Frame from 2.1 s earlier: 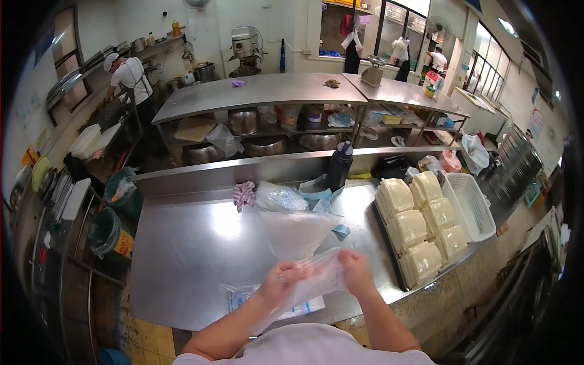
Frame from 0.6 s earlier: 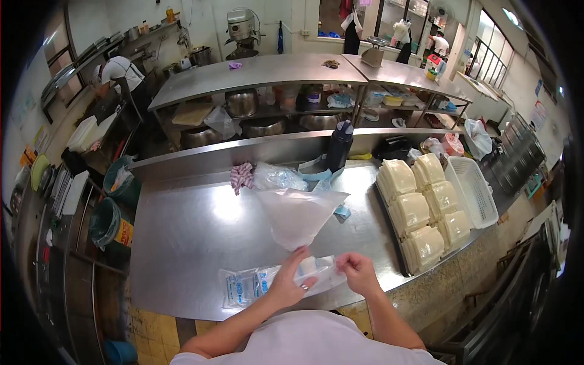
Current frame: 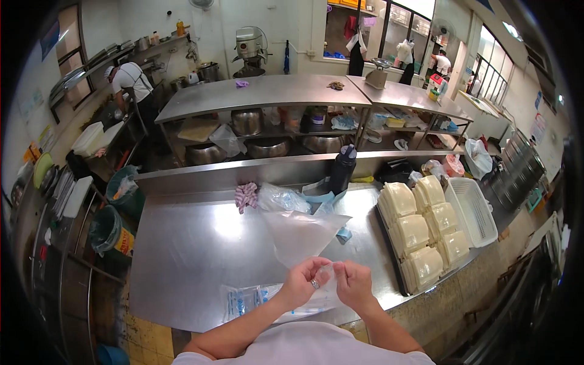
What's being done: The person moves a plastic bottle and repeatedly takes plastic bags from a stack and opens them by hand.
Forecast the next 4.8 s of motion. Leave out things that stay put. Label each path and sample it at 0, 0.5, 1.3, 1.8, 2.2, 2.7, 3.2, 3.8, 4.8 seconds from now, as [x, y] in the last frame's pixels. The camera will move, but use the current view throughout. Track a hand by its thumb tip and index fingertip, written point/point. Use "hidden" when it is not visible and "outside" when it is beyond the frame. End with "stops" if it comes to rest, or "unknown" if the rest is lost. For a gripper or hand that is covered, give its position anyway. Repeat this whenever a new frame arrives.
clear plastic bag: [319, 292] [309, 259] [302, 237] [302, 237] [302, 237] hidden hidden hidden hidden
clear plastic bag: hidden hidden [322, 294] [324, 300] [312, 298] [291, 239] [293, 236] stops
left hand: [326, 271]/[328, 274] [269, 236]/[279, 245] [278, 269]/[279, 270] [332, 291]/[333, 271] [319, 282]/[318, 286] [277, 219]/[287, 220] [276, 225]/[273, 228] [284, 274]/[285, 275] [313, 287]/[304, 291]
right hand: [335, 264]/[341, 276] [371, 212]/[360, 223] [329, 286]/[332, 290] [341, 281]/[341, 285] [337, 259]/[334, 274] [319, 216]/[316, 222] [315, 225]/[313, 231] [329, 289]/[334, 291] [327, 288]/[324, 282]

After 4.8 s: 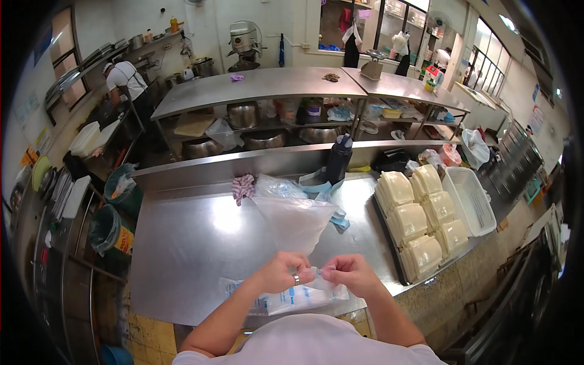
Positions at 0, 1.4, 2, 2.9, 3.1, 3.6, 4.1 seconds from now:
clear plastic bag: [319, 286] [294, 227] [301, 222] [301, 222] [301, 222] [301, 222] hidden
clear plastic bag: hidden hidden [331, 285] [321, 282] [316, 269] [308, 245] [295, 224]
left hand: [312, 275]/[303, 279] [274, 229]/[279, 233] [297, 267]/[296, 268] [323, 271]/[313, 275] [307, 269]/[301, 268] [297, 255]/[302, 259] [274, 222]/[279, 224]
right hand: [325, 275]/[323, 270] [310, 219]/[307, 217] [339, 276]/[342, 279] [333, 254]/[336, 267] [334, 240]/[330, 259] [332, 219]/[332, 235] [315, 216]/[311, 221]

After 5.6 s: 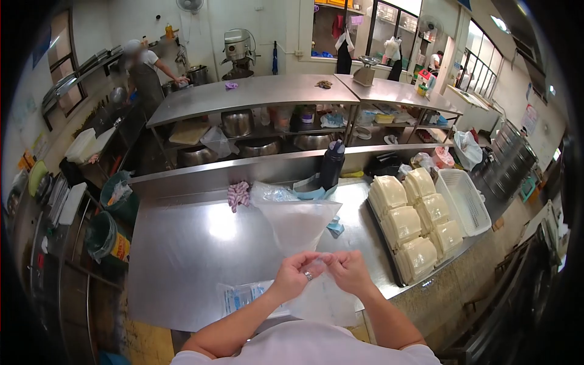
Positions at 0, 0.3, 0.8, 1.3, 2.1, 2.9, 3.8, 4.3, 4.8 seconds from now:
clear plastic bag: [323, 294] [310, 249] [300, 226] [306, 224] [306, 224] [306, 224] hidden hidden hidden
clear plastic bag: hidden hidden hidden hidden [315, 294] [313, 264] [291, 230] [302, 228] [303, 232]
left hand: [320, 269]/[322, 258] [283, 249]/[289, 251] [279, 234]/[282, 236] [288, 285]/[282, 276] [325, 271]/[323, 270] [307, 246]/[300, 254] [270, 212]/[283, 215] [285, 234]/[288, 236] [282, 246]/[285, 241]
right hand: [325, 256]/[326, 266] [341, 223]/[334, 238] [312, 221]/[309, 224] [308, 286]/[312, 290] [334, 266]/[331, 272] [324, 242]/[325, 258] [317, 205]/[312, 211] [317, 229]/[316, 227] [328, 259]/[333, 239]

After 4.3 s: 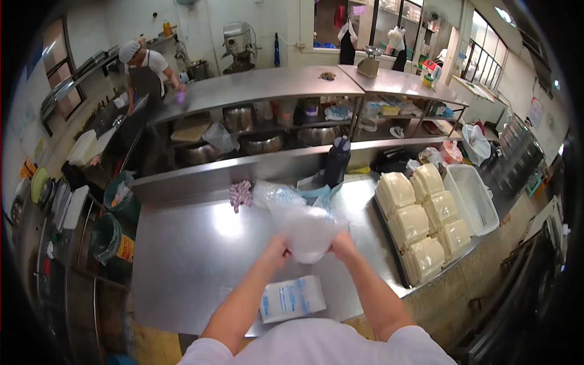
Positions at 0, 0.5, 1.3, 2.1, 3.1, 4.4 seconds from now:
clear plastic bag: hidden hidden hidden [326, 306] [304, 240] [303, 238]
left hand: [288, 238]/[291, 239] [285, 251]/[289, 245] [293, 296]/[287, 283] [339, 290]/[339, 279] [279, 244]/[281, 245] [310, 279]/[304, 287]
right hand: [322, 233]/[321, 230] [333, 263]/[339, 241] [315, 284]/[322, 286] [341, 275]/[336, 280] [328, 236]/[324, 243] [334, 272]/[340, 283]

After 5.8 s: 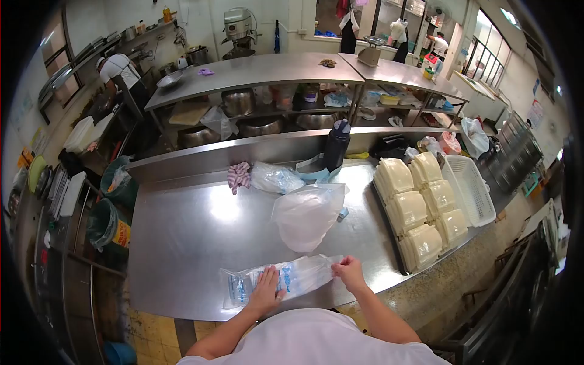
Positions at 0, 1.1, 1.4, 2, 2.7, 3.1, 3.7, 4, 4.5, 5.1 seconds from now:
clear plastic bag: [316, 272] [317, 277] [299, 229] [303, 213] [303, 213] [303, 213] hidden hidden hidden hidden
clear plastic bag: hidden hidden hidden hidden [303, 283] [302, 275] [303, 216] stops
clear plastic bag: hidden hidden hidden hidden hidden hidden hidden hidden [305, 277] [323, 279]
left hand: [284, 291]/[275, 271] [319, 263]/[320, 262] [271, 192]/[283, 197] [288, 253]/[288, 253] [304, 264]/[299, 262] [307, 257]/[306, 256] [286, 205]/[290, 209] [274, 217]/[279, 219] [287, 287]/[274, 268] [335, 282]/[334, 254]
right hand: [335, 265]/[334, 263] [351, 215]/[338, 229] [338, 179]/[333, 183] [312, 257]/[308, 261] [317, 264]/[313, 264] [323, 244]/[322, 255] [323, 202]/[320, 203] [325, 229]/[323, 235] [317, 273]/[315, 275] [336, 262]/[337, 270]

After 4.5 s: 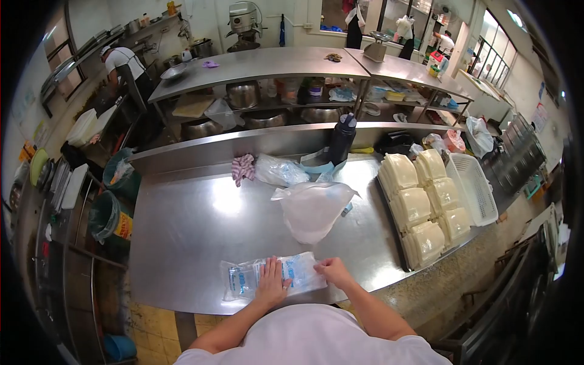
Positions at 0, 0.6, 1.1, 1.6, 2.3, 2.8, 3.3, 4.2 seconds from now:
clear plastic bag: [308, 271] [328, 273] [315, 227] [309, 211] [311, 207] [311, 207] [311, 207] hidden
clear plastic bag: hidden hidden hidden hidden hidden [312, 271] [334, 287] [318, 208]
left hand: [290, 281]/[277, 261] [340, 276]/[340, 248] [284, 213]/[299, 218] [290, 217]/[293, 214] [295, 238]/[282, 217] [287, 282]/[276, 262] [333, 270]/[333, 255] [291, 211]/[293, 213]
right hand: [320, 267]/[318, 269] [341, 256]/[342, 264] [384, 184]/[380, 200] [328, 201]/[325, 198] [322, 248]/[329, 239] [323, 261]/[322, 266] [333, 255]/[334, 259] [330, 197]/[324, 195]

